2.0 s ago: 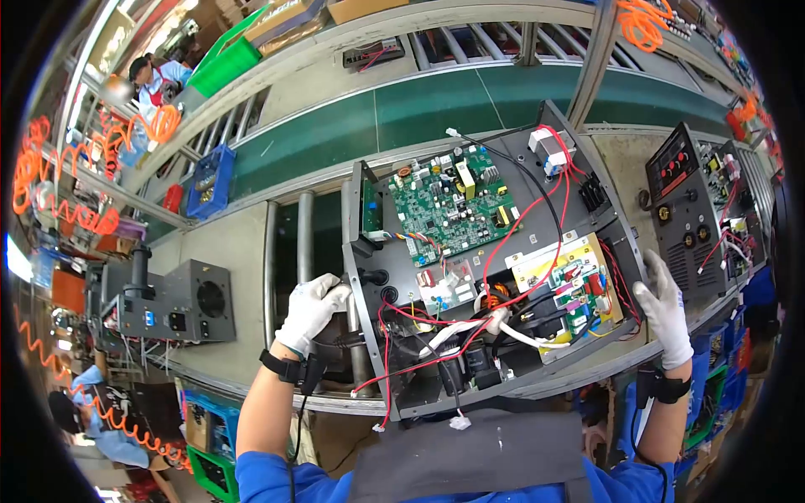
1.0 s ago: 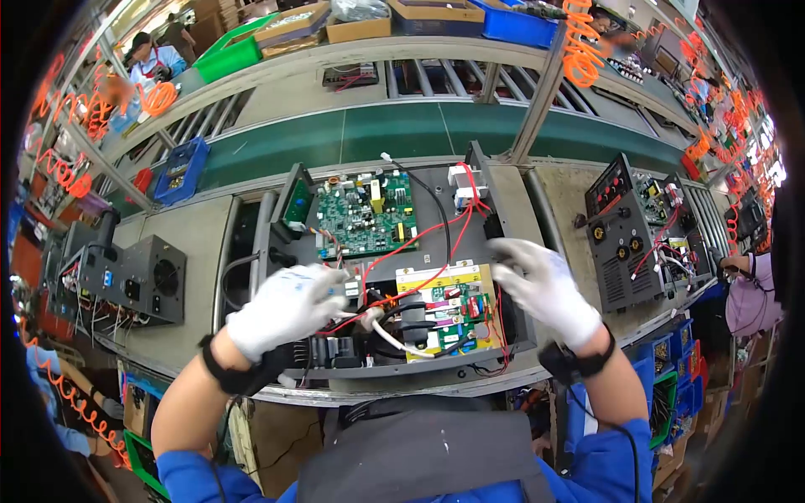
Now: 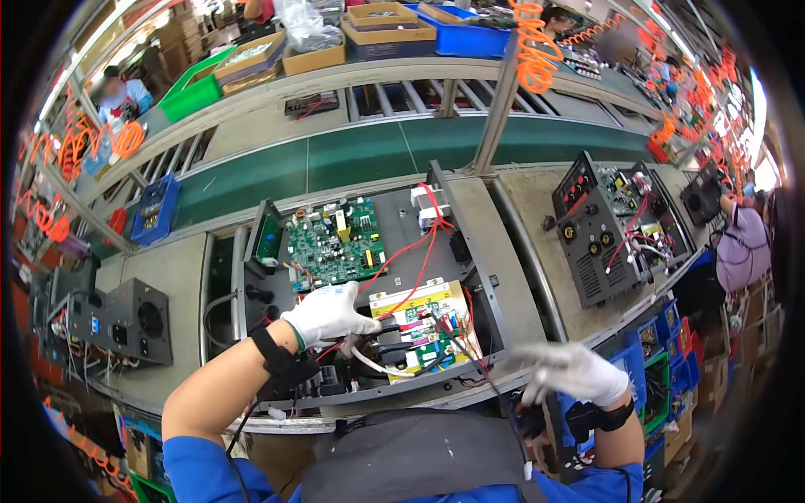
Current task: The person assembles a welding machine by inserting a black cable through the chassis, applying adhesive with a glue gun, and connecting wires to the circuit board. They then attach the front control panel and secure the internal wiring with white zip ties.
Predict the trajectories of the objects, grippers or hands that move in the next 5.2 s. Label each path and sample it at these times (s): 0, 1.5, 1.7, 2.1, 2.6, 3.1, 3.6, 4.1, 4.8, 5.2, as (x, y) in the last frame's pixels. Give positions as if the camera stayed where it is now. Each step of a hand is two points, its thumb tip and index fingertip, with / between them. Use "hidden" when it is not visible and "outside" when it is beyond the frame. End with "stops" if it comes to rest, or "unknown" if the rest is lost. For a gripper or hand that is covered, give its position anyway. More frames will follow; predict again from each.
black cable with white plug: (496, 392) (432, 377) stops
pair of red wires: (400, 274) (380, 289) (379, 287) (374, 286) (392, 277) (387, 294) (395, 286) (385, 282) (398, 280) (398, 280)
left hand: (379, 329)/(352, 295) (335, 322)/(333, 317) (339, 309)/(336, 306) (341, 309)/(339, 299) (340, 306)/(338, 302) (345, 301)/(346, 293) (340, 301)/(344, 294) (347, 297)/(347, 288) (347, 277)/(349, 263) (326, 307)/(329, 290)
right hand: (536, 373)/(513, 354) (401, 279)/(402, 275) (401, 284)/(411, 285) (387, 282)/(387, 273) (342, 337)/(345, 327) (415, 289)/(408, 286) (418, 280)/(423, 280) (427, 255)/(428, 244) (595, 378)/(603, 374) (643, 391)/(643, 389)

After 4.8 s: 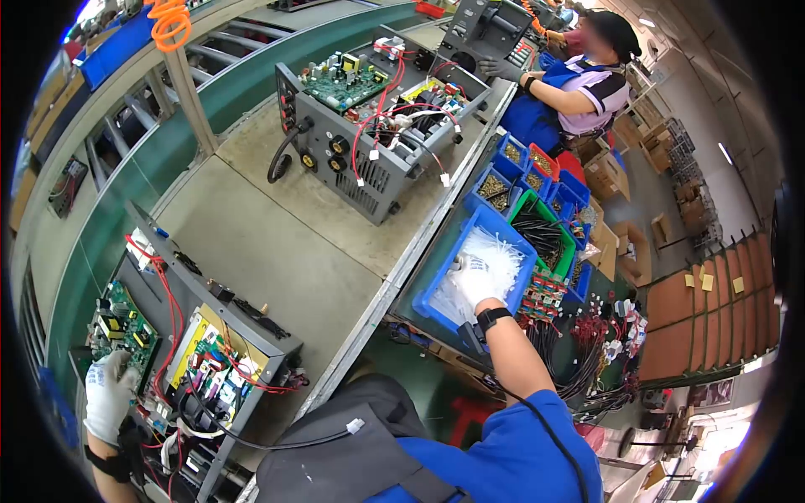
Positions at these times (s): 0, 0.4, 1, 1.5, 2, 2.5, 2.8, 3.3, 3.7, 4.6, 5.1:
pair of red wires: (171, 329) (171, 329) (171, 329) (171, 329) (169, 331) (164, 351) (170, 356) (159, 329) (163, 329) (166, 358) (154, 352)
white zip tie: hidden (510, 254) (149, 362) (104, 386) (143, 348) (145, 368) (153, 375) hidden hidden (151, 368) (153, 369)
left hand: (132, 377)/(126, 362) (140, 415)/(132, 399) (189, 431)/(162, 365) (115, 402)/(121, 393) (142, 360)/(146, 352) (145, 384)/(152, 391) (153, 394)/(154, 390) (158, 418)/(161, 419) (156, 403)/(162, 412) (151, 388)/(157, 395) (153, 388)/(157, 396)
right hand: (451, 271)/(459, 259) (518, 254)/(517, 251) (208, 382)/(206, 371) (155, 329)/(144, 323) (170, 318)/(167, 314) (164, 346)/(172, 334) (173, 344)/(175, 337) (158, 392)/(156, 386) (167, 389)/(165, 382) (178, 336)/(182, 331) (179, 332)/(181, 330)

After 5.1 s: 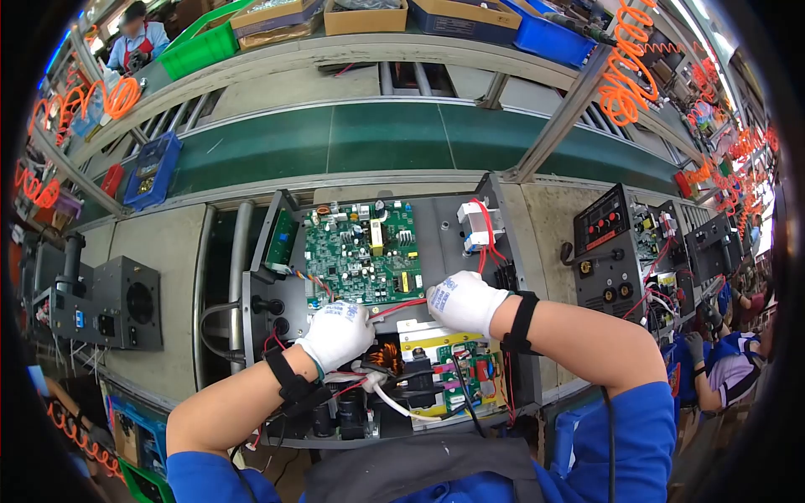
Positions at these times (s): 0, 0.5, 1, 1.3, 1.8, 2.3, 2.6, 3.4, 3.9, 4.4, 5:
pair of red wires: (409, 303) (418, 313) (407, 316) (408, 306) (420, 320) (492, 308) (492, 308) (453, 307) (450, 301) (452, 301) (463, 300)
white zip tie: (387, 311) (387, 309) (391, 307) (389, 309) (389, 306) (413, 348) (427, 344) (459, 275) (444, 278) stops
white zip tie: hidden hidden hidden hidden hidden hidden hidden (430, 302) (435, 312) (440, 308) (445, 312)
left hand: (370, 324)/(358, 328) (366, 323)/(356, 328) (367, 323)/(356, 324) (365, 322)/(357, 324) (369, 324)/(353, 322) (408, 356)/(396, 355) (394, 357)/(389, 357) (432, 313)/(417, 295) (424, 320)/(415, 310) (424, 317)/(420, 304) (427, 318)/(421, 306)
right hand: (450, 312)/(446, 309) (440, 319)/(453, 308) (433, 318)/(444, 315) (436, 312)/(444, 308) (445, 317)/(457, 297) (420, 376)/(407, 349) (461, 352)/(454, 337) (467, 252)/(465, 257) (447, 255)/(446, 260) stops

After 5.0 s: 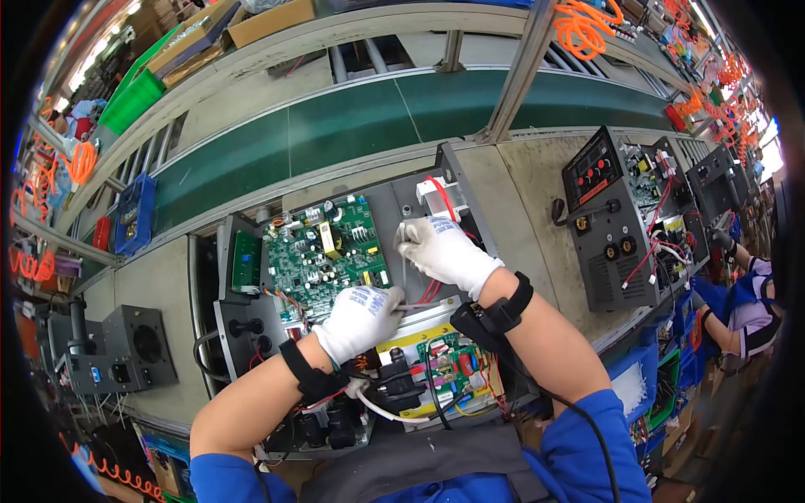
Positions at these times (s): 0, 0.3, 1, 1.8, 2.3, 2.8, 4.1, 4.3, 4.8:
pair of red wires: (429, 293) (423, 296) (425, 293) (445, 237) (447, 238) (403, 304) (446, 238) stops
white zip tie: (405, 273) (406, 280) (406, 279) (413, 280) (411, 284) (405, 305) (414, 286) stops
white zip tie: (419, 306) (412, 301) (406, 298) (400, 295) (400, 300) hidden (394, 305) (393, 305) (397, 296)
left hand: (399, 315)/(392, 302) (397, 312)/(395, 298) (400, 321)/(403, 317) (406, 304)/(386, 255) (407, 310)/(392, 263) (387, 332)/(394, 311) (406, 317)/(393, 301) (406, 316)/(394, 300) (411, 306)/(399, 299)
right hand: (405, 247)/(405, 250) (401, 254)/(405, 257) (401, 260)/(402, 258) (413, 298)/(410, 295) (415, 305)/(413, 298) (414, 305)/(415, 302) (413, 301)/(409, 295) (412, 301)/(408, 296) (415, 299)/(414, 294)

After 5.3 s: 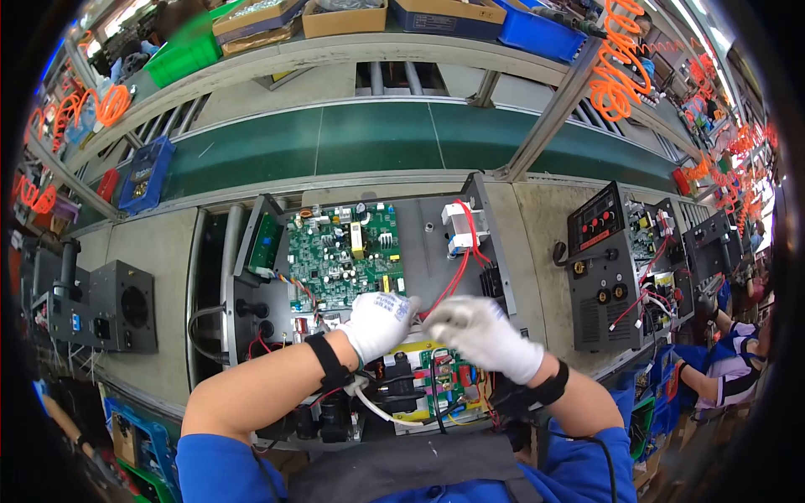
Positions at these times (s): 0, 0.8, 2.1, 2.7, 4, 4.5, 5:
pair of red wires: (440, 296) (440, 296) (374, 322) (372, 322) (363, 319) (447, 286) (441, 281)
white zip tie: (418, 328) (384, 353) (357, 298) (359, 296) (351, 315) (352, 321) (333, 305)
left hand: (411, 318)/(409, 307) (344, 359)/(351, 335) (351, 338)/(340, 329) (351, 339)/(338, 332) (349, 336)/(337, 327) (349, 351)/(354, 346) (341, 323)/(345, 310)
right hand: (436, 324)/(430, 321) (412, 360)/(416, 351) (360, 275)/(357, 277) (362, 276)/(360, 272) (353, 297)/(351, 292) (345, 302)/(342, 298) (357, 320)/(357, 319)

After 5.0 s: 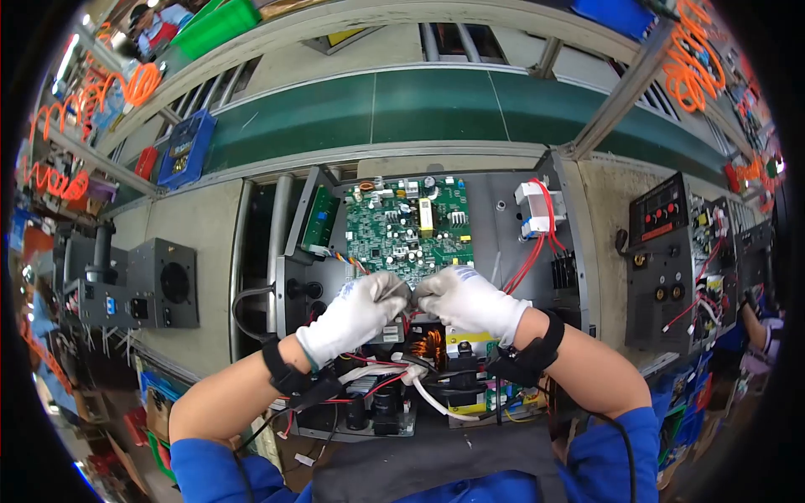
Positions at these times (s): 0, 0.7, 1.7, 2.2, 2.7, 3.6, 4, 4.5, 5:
white zip tie: (396, 289) (416, 290) (406, 290) (402, 282) (402, 282) (402, 282) (402, 282) (405, 303) hidden
white connector with multicolored wires: (318, 250) (318, 250) (318, 250) (328, 256) (341, 262) (298, 260) (288, 262) (288, 263) (291, 271)
left hand: (404, 309)/(409, 294) (410, 310)/(406, 263) (415, 308)/(401, 276) (389, 227)/(408, 224) (333, 300)/(350, 249) (278, 289)/(293, 274) (278, 291)/(296, 271) (287, 287)/(295, 274) (288, 288)/(293, 280)
right hand: (423, 307)/(421, 304) (417, 300)/(413, 298) (418, 304)/(418, 296) (469, 248)/(448, 229) (693, 376)/(697, 358) (271, 408)/(263, 395) (254, 423)/(242, 408) (404, 289)/(412, 283) (400, 289)/(404, 281)

